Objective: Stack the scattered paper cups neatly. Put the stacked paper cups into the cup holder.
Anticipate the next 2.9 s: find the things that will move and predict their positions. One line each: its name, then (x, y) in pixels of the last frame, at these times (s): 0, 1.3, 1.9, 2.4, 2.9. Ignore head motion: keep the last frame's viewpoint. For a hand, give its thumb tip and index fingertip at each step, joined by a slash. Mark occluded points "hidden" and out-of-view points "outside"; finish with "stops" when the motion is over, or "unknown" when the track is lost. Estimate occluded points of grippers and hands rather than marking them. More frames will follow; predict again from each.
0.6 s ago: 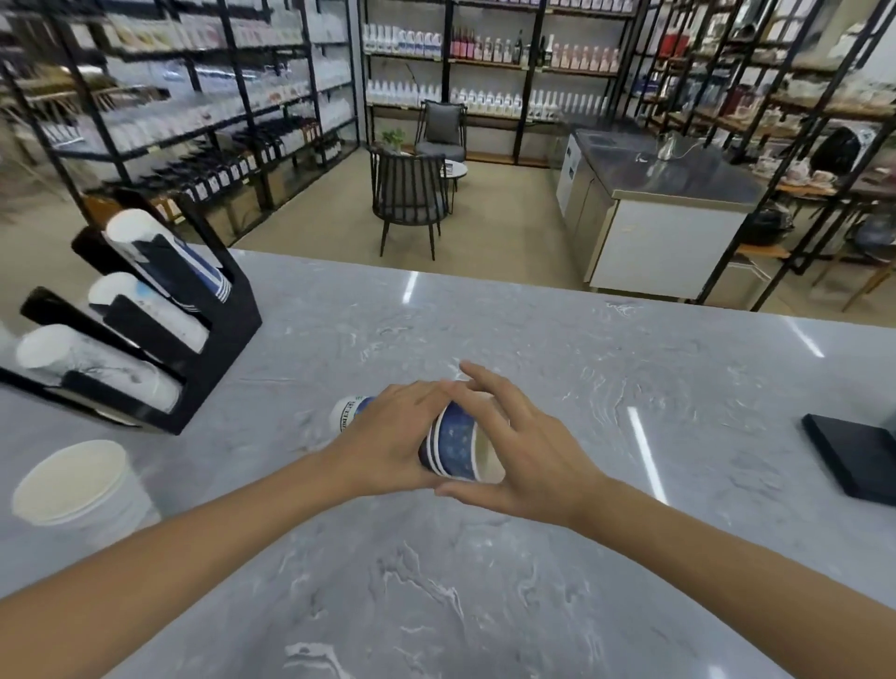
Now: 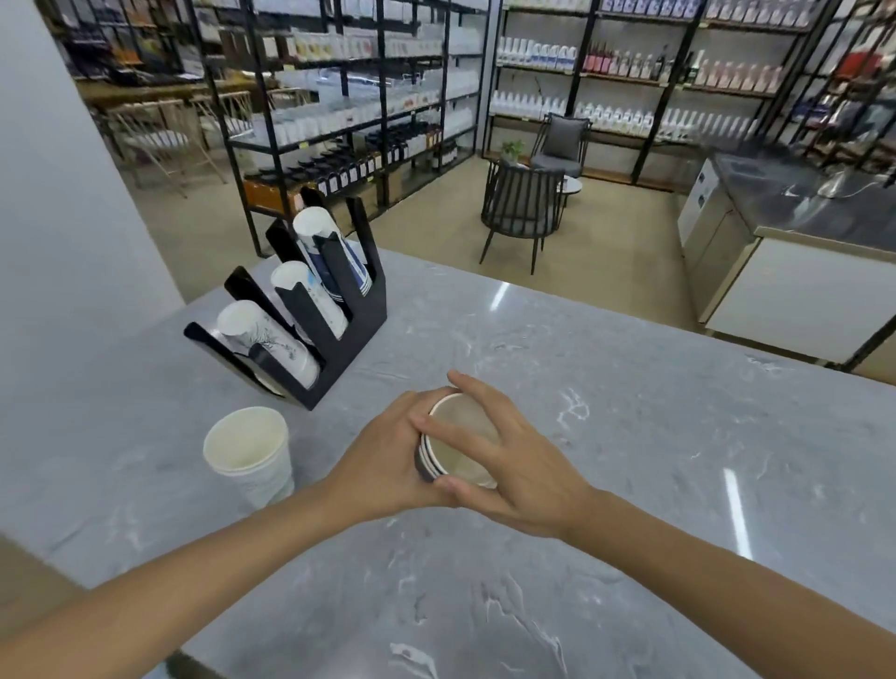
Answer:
stack of blue paper cups: (452, 451) (350, 470) stops
stack of white paper cups: (253, 459) (253, 459) (245, 448) (220, 390) (241, 246)
left hand: (477, 491)/(469, 386) (265, 466)/(267, 376) (204, 456)/(217, 448) (157, 359)/(179, 337) (205, 257)/(209, 193)
right hand: (439, 471)/(419, 412) (298, 447)/(287, 395) (226, 495)/(290, 433) (195, 453)/(256, 395) (225, 279)/(262, 229)

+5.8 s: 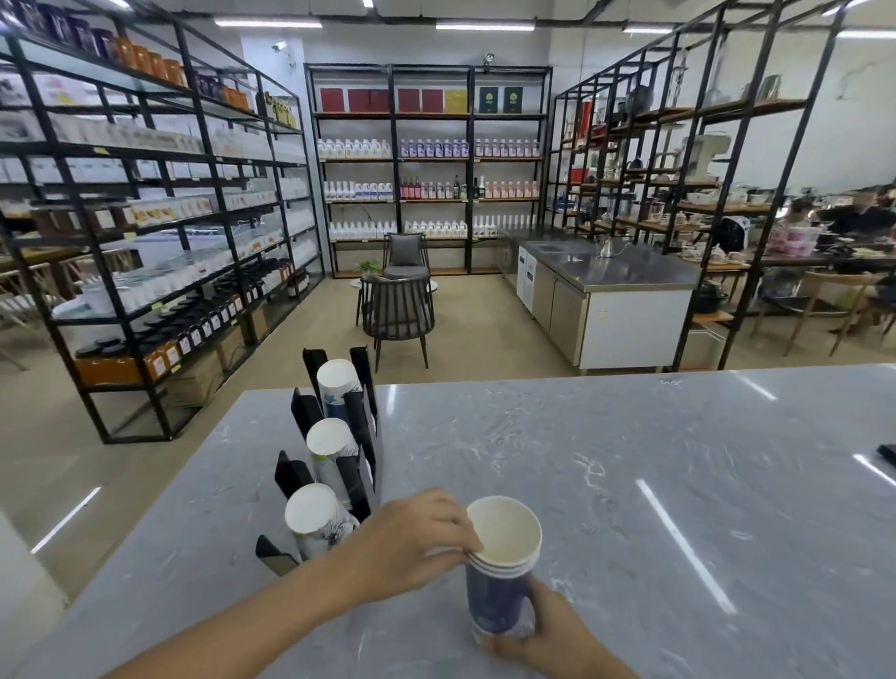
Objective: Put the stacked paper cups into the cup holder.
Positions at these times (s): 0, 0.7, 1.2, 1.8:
stack of blue paper cups: hidden (385, 387) (333, 325) (318, 356)

